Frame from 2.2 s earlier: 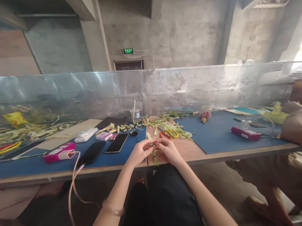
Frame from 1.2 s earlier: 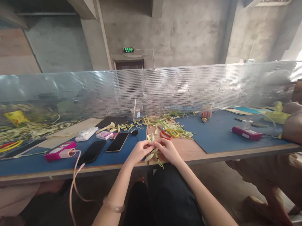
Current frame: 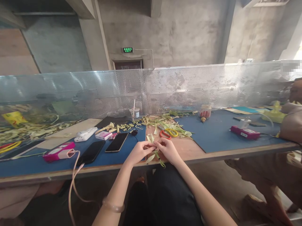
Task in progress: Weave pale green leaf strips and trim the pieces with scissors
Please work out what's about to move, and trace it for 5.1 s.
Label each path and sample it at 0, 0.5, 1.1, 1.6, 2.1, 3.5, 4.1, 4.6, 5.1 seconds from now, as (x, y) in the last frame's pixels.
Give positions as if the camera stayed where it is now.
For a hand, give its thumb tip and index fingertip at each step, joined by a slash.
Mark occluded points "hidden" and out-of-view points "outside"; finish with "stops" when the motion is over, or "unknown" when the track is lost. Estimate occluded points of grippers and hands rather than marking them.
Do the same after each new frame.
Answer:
scissors with red and yellow handles: (167, 132) (167, 132) (167, 132) (167, 132) (167, 132) (169, 133) (184, 133) (176, 142) (177, 143)
left hand: (155, 148)/(157, 148) (154, 146)/(155, 148) (155, 148)/(157, 148) (154, 147)/(155, 149) (151, 144)/(154, 148) (149, 142)/(153, 145) (147, 142)/(151, 144) (148, 143)/(151, 149) (148, 143)/(152, 146)
right hand: (155, 143)/(158, 148) (155, 145)/(154, 146) (155, 144)/(159, 148) (156, 145)/(153, 145) (155, 144)/(156, 147) (168, 134)/(170, 134) (179, 135)/(179, 127) (177, 147)/(176, 141) (178, 147)/(178, 142)

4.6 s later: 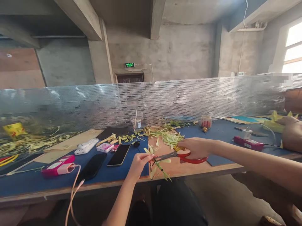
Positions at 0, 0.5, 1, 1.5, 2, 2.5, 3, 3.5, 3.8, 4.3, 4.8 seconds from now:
woven pale green leaf piece: (156, 163) (157, 164) (158, 164) (159, 168) (159, 168) (158, 169) (159, 169) (159, 169) (159, 170) (156, 163) (154, 161)
scissors with red and yellow handles: (182, 154) (183, 155) (182, 155) (179, 158) (178, 158) (177, 159) (177, 160) (178, 160) (177, 160) (181, 154) (185, 153)
left hand: (153, 155)/(156, 162) (153, 156)/(157, 158) (155, 157)/(159, 159) (157, 162)/(160, 162) (157, 162)/(160, 162) (157, 162)/(159, 165) (158, 162)/(159, 168) (158, 162)/(158, 168) (158, 162)/(160, 165) (155, 153)/(158, 158) (153, 153)/(155, 156)
right hand: (183, 159)/(182, 153) (184, 160)/(183, 154) (182, 161)/(184, 159) (180, 166)/(186, 160) (179, 165)/(185, 159) (179, 168)/(184, 162) (179, 168)/(184, 162) (178, 168)/(183, 163) (177, 169)/(182, 163) (181, 161)/(185, 159) unknown

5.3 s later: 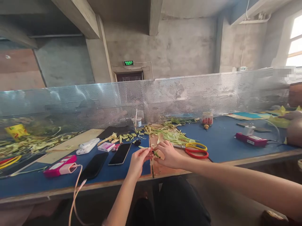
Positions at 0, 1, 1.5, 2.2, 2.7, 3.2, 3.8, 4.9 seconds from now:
woven pale green leaf piece: (155, 154) (142, 141) (143, 146) (146, 144) (146, 146) (145, 146) (146, 147) (146, 148)
left hand: (149, 150)/(152, 149) (135, 153)/(136, 155) (145, 146)/(147, 148) (145, 147)/(143, 148) (144, 147)/(141, 148) (143, 148)/(141, 149) (144, 149)/(144, 149) (143, 150)/(143, 150)
right hand: (156, 160)/(154, 151) (144, 143)/(141, 141) (145, 145)/(145, 144) (146, 145)/(147, 144) (146, 147)/(145, 144) (146, 148)/(144, 147) stops

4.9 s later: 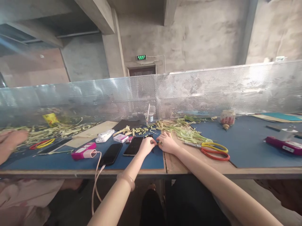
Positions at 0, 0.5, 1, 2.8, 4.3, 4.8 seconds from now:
woven pale green leaf piece: (159, 143) (158, 142) (158, 141) (155, 141) (151, 141) (152, 140)
scissors with red and yellow handles: (209, 149) (209, 149) (209, 149) (189, 137) (162, 147) (160, 147)
left hand: (155, 144)/(155, 145) (155, 143)/(156, 143) (156, 143)/(155, 144) (150, 141)/(151, 141) (149, 138)/(149, 138) (150, 137)/(151, 138)
right hand: (160, 144)/(157, 142) (160, 142)/(157, 140) (159, 141)/(157, 139) (188, 135)/(189, 140) (159, 140)/(160, 151) (157, 139)/(157, 149)

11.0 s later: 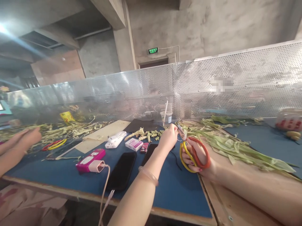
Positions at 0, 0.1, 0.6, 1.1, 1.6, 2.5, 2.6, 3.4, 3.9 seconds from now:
right hand: (185, 140)/(180, 151) (186, 140)/(183, 151) (186, 140)/(186, 152) stops

